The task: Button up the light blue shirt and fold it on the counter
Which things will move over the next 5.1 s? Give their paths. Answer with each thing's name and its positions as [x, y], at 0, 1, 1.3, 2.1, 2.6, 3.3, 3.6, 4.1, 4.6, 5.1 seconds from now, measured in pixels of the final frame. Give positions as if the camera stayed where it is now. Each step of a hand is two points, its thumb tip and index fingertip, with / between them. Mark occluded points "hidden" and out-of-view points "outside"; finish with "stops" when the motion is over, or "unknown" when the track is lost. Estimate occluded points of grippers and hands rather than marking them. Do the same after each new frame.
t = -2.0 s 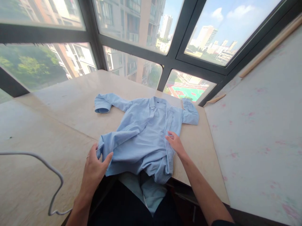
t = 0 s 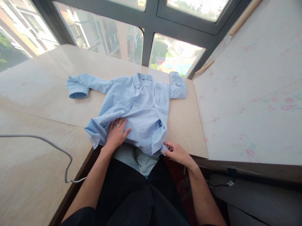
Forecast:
left hand: [129, 128]/[126, 120] [152, 134]/[151, 138] [142, 125]/[141, 128] [107, 113]/[107, 111] [128, 99]/[127, 94] [138, 87]/[137, 88] [138, 70]/[139, 73] [138, 88]/[138, 88] [125, 106]/[122, 106] [106, 122]/[101, 124]
right hand: [162, 152]/[162, 149] [157, 147]/[157, 144] [167, 144]/[168, 147] [167, 125]/[167, 124] [157, 105]/[157, 103] [154, 83]/[157, 87] [154, 67]/[154, 72] [146, 85]/[146, 84] [146, 102]/[143, 99] [151, 130]/[150, 126]

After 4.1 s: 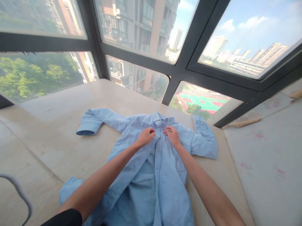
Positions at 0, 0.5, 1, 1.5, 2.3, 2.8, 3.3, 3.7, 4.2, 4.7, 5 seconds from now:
light blue button-up shirt: [152, 164] [148, 173] [149, 175] [148, 181] [147, 175] [147, 177] [145, 173] [146, 183] [147, 167] [148, 158] [147, 152]
left hand: [155, 134]/[156, 134] [133, 163]/[129, 159] [100, 186]/[94, 184] outside outside/[88, 221] outside unknown
right hand: [166, 129]/[166, 128] [162, 162]/[159, 154] outside/[163, 217] outside outside [172, 221]/[171, 212] [174, 220]/[173, 209] [181, 202]/[181, 194] [187, 144]/[186, 139] [182, 130]/[181, 129] [185, 118]/[183, 117]

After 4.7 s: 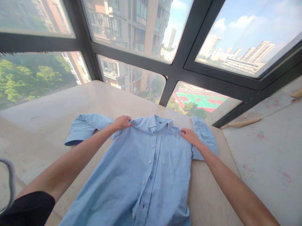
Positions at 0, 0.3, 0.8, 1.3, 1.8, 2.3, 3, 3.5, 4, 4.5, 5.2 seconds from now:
light blue button-up shirt: [147, 166] [145, 160] [141, 169] [130, 210] outside outside outside outside outside outside outside
left hand: [132, 124]/[131, 123] [136, 113]/[134, 110] [148, 165]/[151, 154] outside/[133, 220] outside outside outside outside outside outside outside
right hand: [182, 133]/[180, 132] [184, 121]/[182, 119] [152, 168]/[145, 162] outside outside outside outside outside/[132, 208] [142, 215]/[130, 212] [146, 217]/[139, 224] [152, 215]/[146, 221]

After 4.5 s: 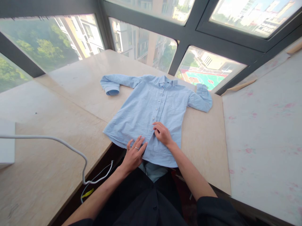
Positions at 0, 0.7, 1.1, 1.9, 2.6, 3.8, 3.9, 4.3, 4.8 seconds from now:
left hand: [143, 152]/[148, 144] [137, 147]/[142, 142] [140, 153]/[143, 154] [146, 140]/[150, 131] [149, 137]/[150, 129] [153, 131]/[152, 134] stops
right hand: [157, 129]/[153, 131] [160, 128]/[157, 129] [160, 128]/[156, 129] [153, 134]/[146, 129] [153, 136]/[149, 137] [157, 134]/[153, 134] stops

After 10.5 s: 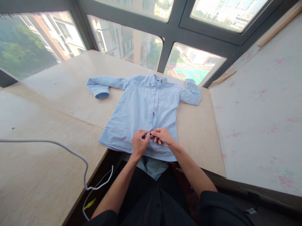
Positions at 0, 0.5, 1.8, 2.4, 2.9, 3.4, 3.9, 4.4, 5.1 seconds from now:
left hand: [148, 133]/[150, 133] [148, 133]/[149, 136] [147, 135]/[148, 131] [119, 136]/[117, 131] [104, 135]/[104, 131] [103, 137]/[102, 134] [144, 126]/[147, 123] [149, 122]/[151, 123] [149, 122]/[150, 123]
right hand: [150, 133]/[151, 135] [151, 135]/[152, 135] [151, 134]/[147, 133] [170, 141]/[168, 135] [177, 143]/[175, 140] [180, 142]/[180, 137] [161, 125]/[155, 120] [155, 122]/[151, 124] [154, 120]/[153, 124]

